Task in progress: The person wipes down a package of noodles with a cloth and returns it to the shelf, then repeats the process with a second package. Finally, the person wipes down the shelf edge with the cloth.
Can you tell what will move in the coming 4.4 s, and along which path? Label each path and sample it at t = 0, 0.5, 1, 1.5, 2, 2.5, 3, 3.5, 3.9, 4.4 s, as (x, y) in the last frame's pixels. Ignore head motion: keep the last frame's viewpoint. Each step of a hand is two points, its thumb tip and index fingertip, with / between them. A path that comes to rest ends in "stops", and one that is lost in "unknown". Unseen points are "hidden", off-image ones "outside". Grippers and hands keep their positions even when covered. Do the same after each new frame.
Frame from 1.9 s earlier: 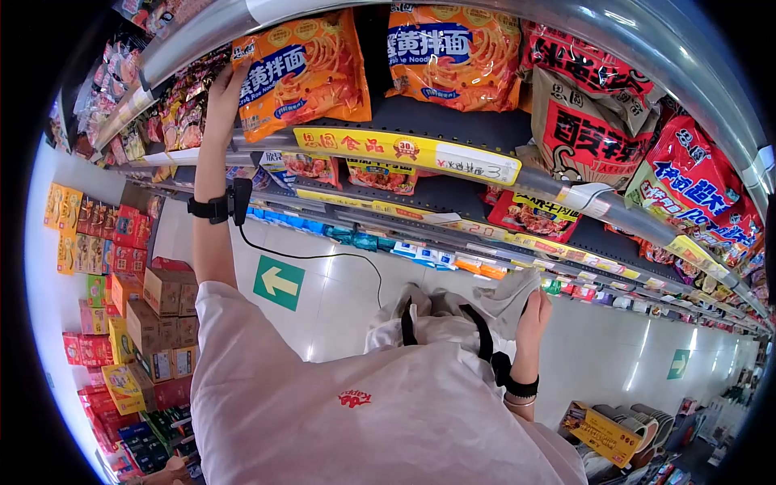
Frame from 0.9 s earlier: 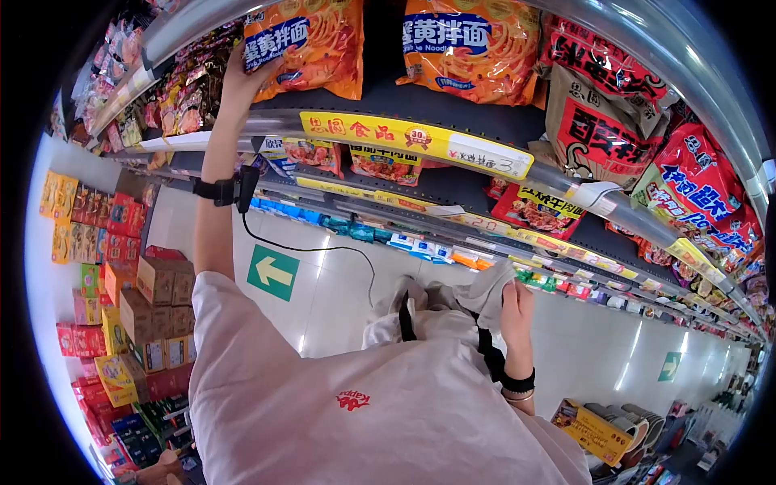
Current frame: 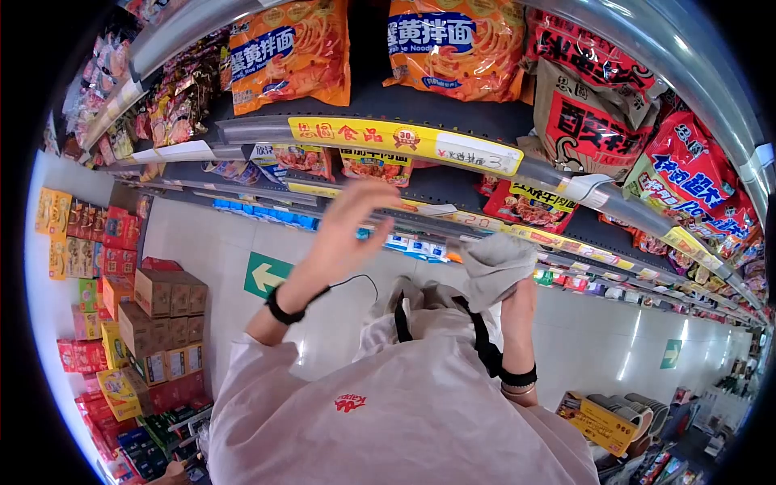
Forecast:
orange noodle packet: (455, 48) (455, 48) (455, 48) (455, 48) (455, 48) (455, 48) (455, 48) (455, 48) (452, 48) (432, 50)
light grey cloth: (495, 267) (460, 258) (401, 289) (389, 246) (379, 240) (353, 215) (403, 232) (412, 258) (440, 266) (449, 275)
left hand: (387, 223)/(397, 201) (451, 295)/(451, 265) (384, 274)/(406, 249) (339, 211)/(364, 213) (350, 212)/(376, 225) (353, 219)/(361, 199) (397, 264)/(409, 235) (383, 55)/(372, 18) (388, 47)/(390, 30) (388, 34)/(393, 27)
right hand: (523, 268)/(505, 254) (473, 277)/(459, 257) (435, 262)/(438, 229) (419, 250)/(412, 241) (372, 243)/(379, 217) (397, 239)/(379, 239) (415, 246)/(431, 219) (417, 258)/(441, 228) (446, 266)/(474, 244) (449, 274)/(481, 252)

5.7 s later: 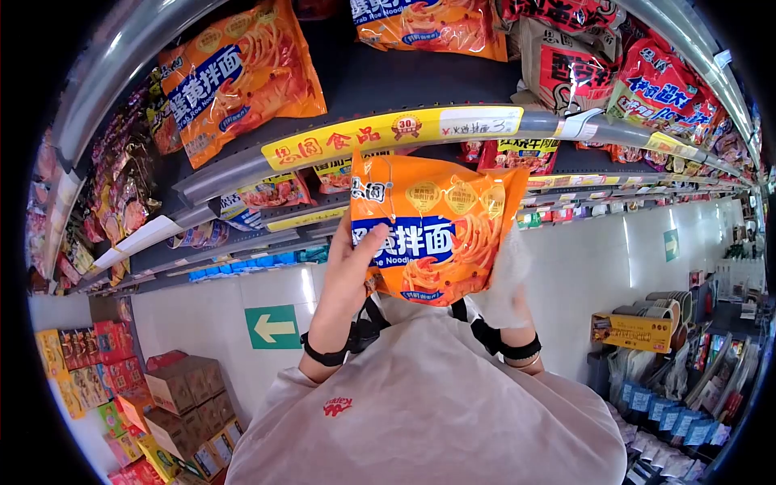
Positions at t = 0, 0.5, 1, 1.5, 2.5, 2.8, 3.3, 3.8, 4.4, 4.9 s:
orange noodle packet: (434, 228) (418, 229) (407, 229) (403, 229) (406, 247) (400, 198) (390, 227) (368, 221) (391, 237) (403, 250)
light grey cloth: (507, 281) (494, 250) (458, 238) (453, 230) (462, 234) (412, 263) (450, 226) (423, 247) (470, 237) (472, 240)
left hand: (384, 225)/(374, 201) (395, 238)/(385, 218) (398, 237)/(383, 215) (404, 253)/(388, 230) (385, 264)/(379, 240) (342, 253)/(349, 234) (344, 245)/(358, 231) (312, 253)/(330, 236) (353, 262)/(357, 238) (369, 257)/(365, 230)
right hand: (478, 254)/(495, 214) (502, 234)/(499, 214) (444, 265)/(447, 225) (442, 246)/(440, 209) (460, 228)/(463, 193) (393, 305)/(382, 274) (427, 240)/(439, 197) (406, 314)/(396, 258) (467, 217)/(464, 193) (473, 212)/(465, 205)

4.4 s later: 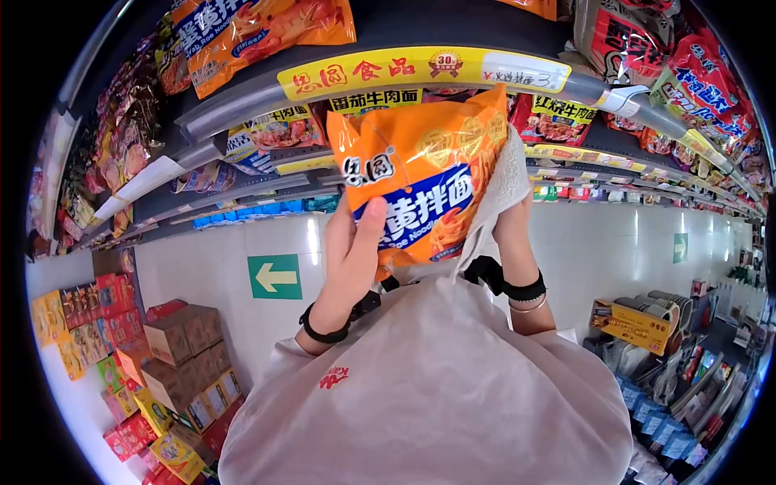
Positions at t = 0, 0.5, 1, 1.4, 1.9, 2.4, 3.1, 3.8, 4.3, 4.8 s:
orange noodle packet: (418, 179) (427, 198) (432, 188) (425, 180) (421, 199) (405, 141) (383, 170) (401, 170) (402, 175) (393, 148)
light grey cloth: (500, 194) (499, 198) (552, 179) (474, 201) (476, 180) (425, 216) (449, 186) (481, 209) (465, 208) (467, 212)
left hand: (373, 202)/(379, 177) (389, 200)/(386, 173) (384, 208)/(376, 177) (403, 223)/(400, 191) (413, 223)/(413, 218) (354, 201)/(361, 185) (333, 203)/(342, 180) (338, 244)/(338, 205) (357, 247)/(344, 214) (344, 215)/(337, 187)
right hand: (499, 171)/(497, 147) (504, 169)/(496, 160) (566, 185)/(567, 172) (462, 226)/(472, 189) (453, 202)/(471, 154) (419, 252)/(404, 217) (454, 210)/(452, 172) (458, 211)/(496, 164) (461, 197)/(463, 166) (474, 197)/(463, 174)

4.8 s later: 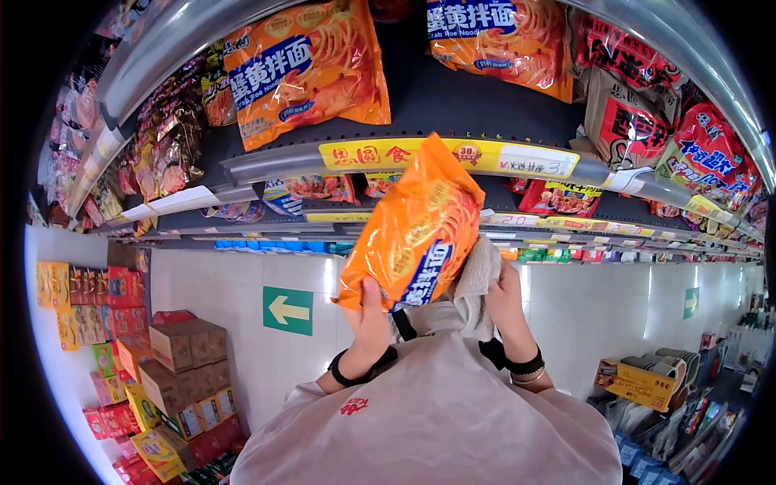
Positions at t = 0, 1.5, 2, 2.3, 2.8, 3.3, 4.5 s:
orange noodle packet: (415, 228) (402, 39) (429, 48) (402, 35) (388, 15) (407, 27) (421, 24)
light grey cloth: (475, 284) (565, 293) (548, 303) (551, 304) (558, 297) (552, 303) (548, 297)
left hand: (368, 281)/(363, 255) (289, 34)/(278, 34) (331, 36)/(318, 26) outside outside (355, 8)/outside (389, 51)/(379, 1)
right hand: (483, 270)/(475, 249) (577, 279)/(569, 266) (558, 292)/(550, 276) (562, 290)/(554, 276) (570, 283)/(562, 269) (567, 284)/(554, 276) (564, 280)/(554, 270)

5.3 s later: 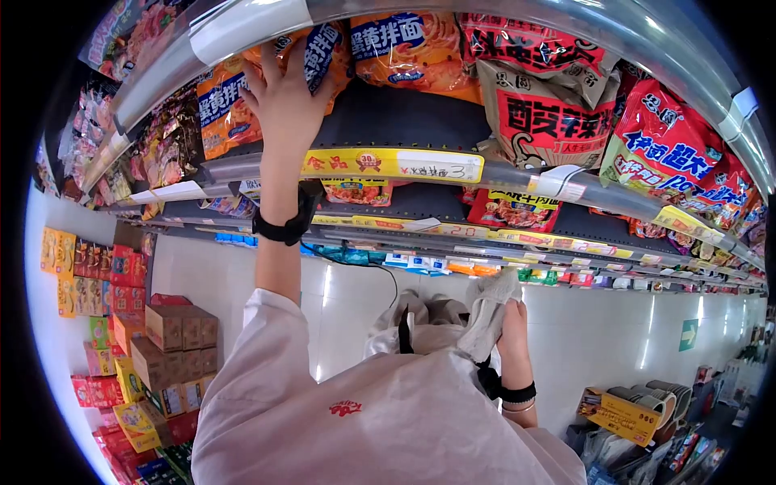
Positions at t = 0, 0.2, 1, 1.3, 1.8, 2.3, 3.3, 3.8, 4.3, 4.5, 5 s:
orange noodle packet: (412, 53) (412, 53) (413, 56) (412, 58) (381, 74) (351, 176) (432, 259) (433, 247) (425, 252) (428, 245) (422, 281)
light grey cloth: (487, 313) (490, 319) (491, 319) (491, 322) (488, 323) (495, 313) (547, 291) (457, 278) (444, 260) (437, 268) (448, 260)
left hand: (329, 71)/(303, 37) (326, 73)/(297, 40) (374, 53)/(347, 25) (384, 52)/(353, 22) (335, 54)/(330, 49) (285, 185)/(288, 174) (377, 241)/(396, 238) (400, 263)/(417, 254) (412, 281)/(418, 266) (413, 290)/(418, 266) (412, 298)/(419, 283)
right hand: (507, 294)/(498, 287) (511, 299)/(502, 290) (511, 300)/(498, 291) (511, 305)/(501, 295) (509, 303)/(497, 295) (516, 292)/(501, 276) (526, 299)/(545, 283) (424, 314)/(430, 263) (415, 302)/(423, 250) (408, 309)/(409, 261) (450, 274)/(448, 239)

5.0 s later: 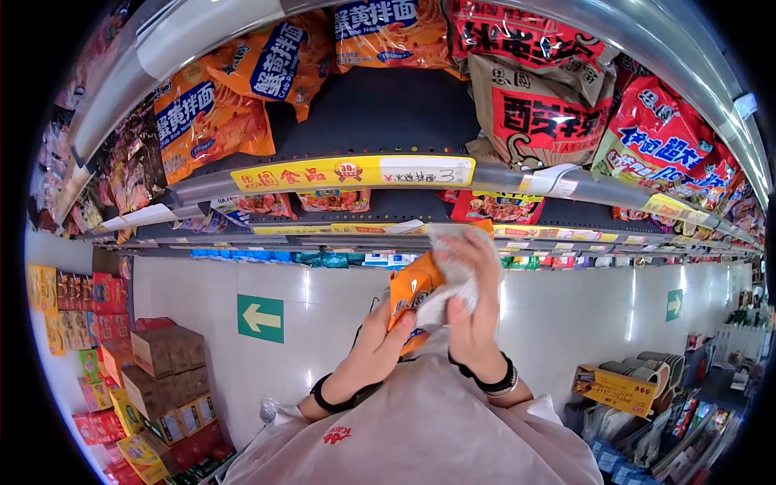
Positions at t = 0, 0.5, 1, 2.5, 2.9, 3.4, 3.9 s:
orange noodle packet: (415, 291) (395, 271) (395, 248) (387, 253) (403, 242) (390, 276) (386, 261)
light grey cloth: (449, 276) (452, 294) (408, 321) (490, 282) (410, 331) (453, 308) (429, 321)
left hand: (409, 313)/(413, 295) (354, 286)/(380, 272) (320, 273)/(358, 259) (314, 286)/(349, 250) (322, 285)/(364, 264) (318, 306)/(357, 275) (331, 315)/(363, 286)
right hand: (453, 292)/(445, 253) (416, 328)/(417, 279) (377, 369)/(355, 341) (488, 305)/(487, 257) (390, 368)/(372, 339) (442, 347)/(433, 285) (398, 367)/(386, 320)

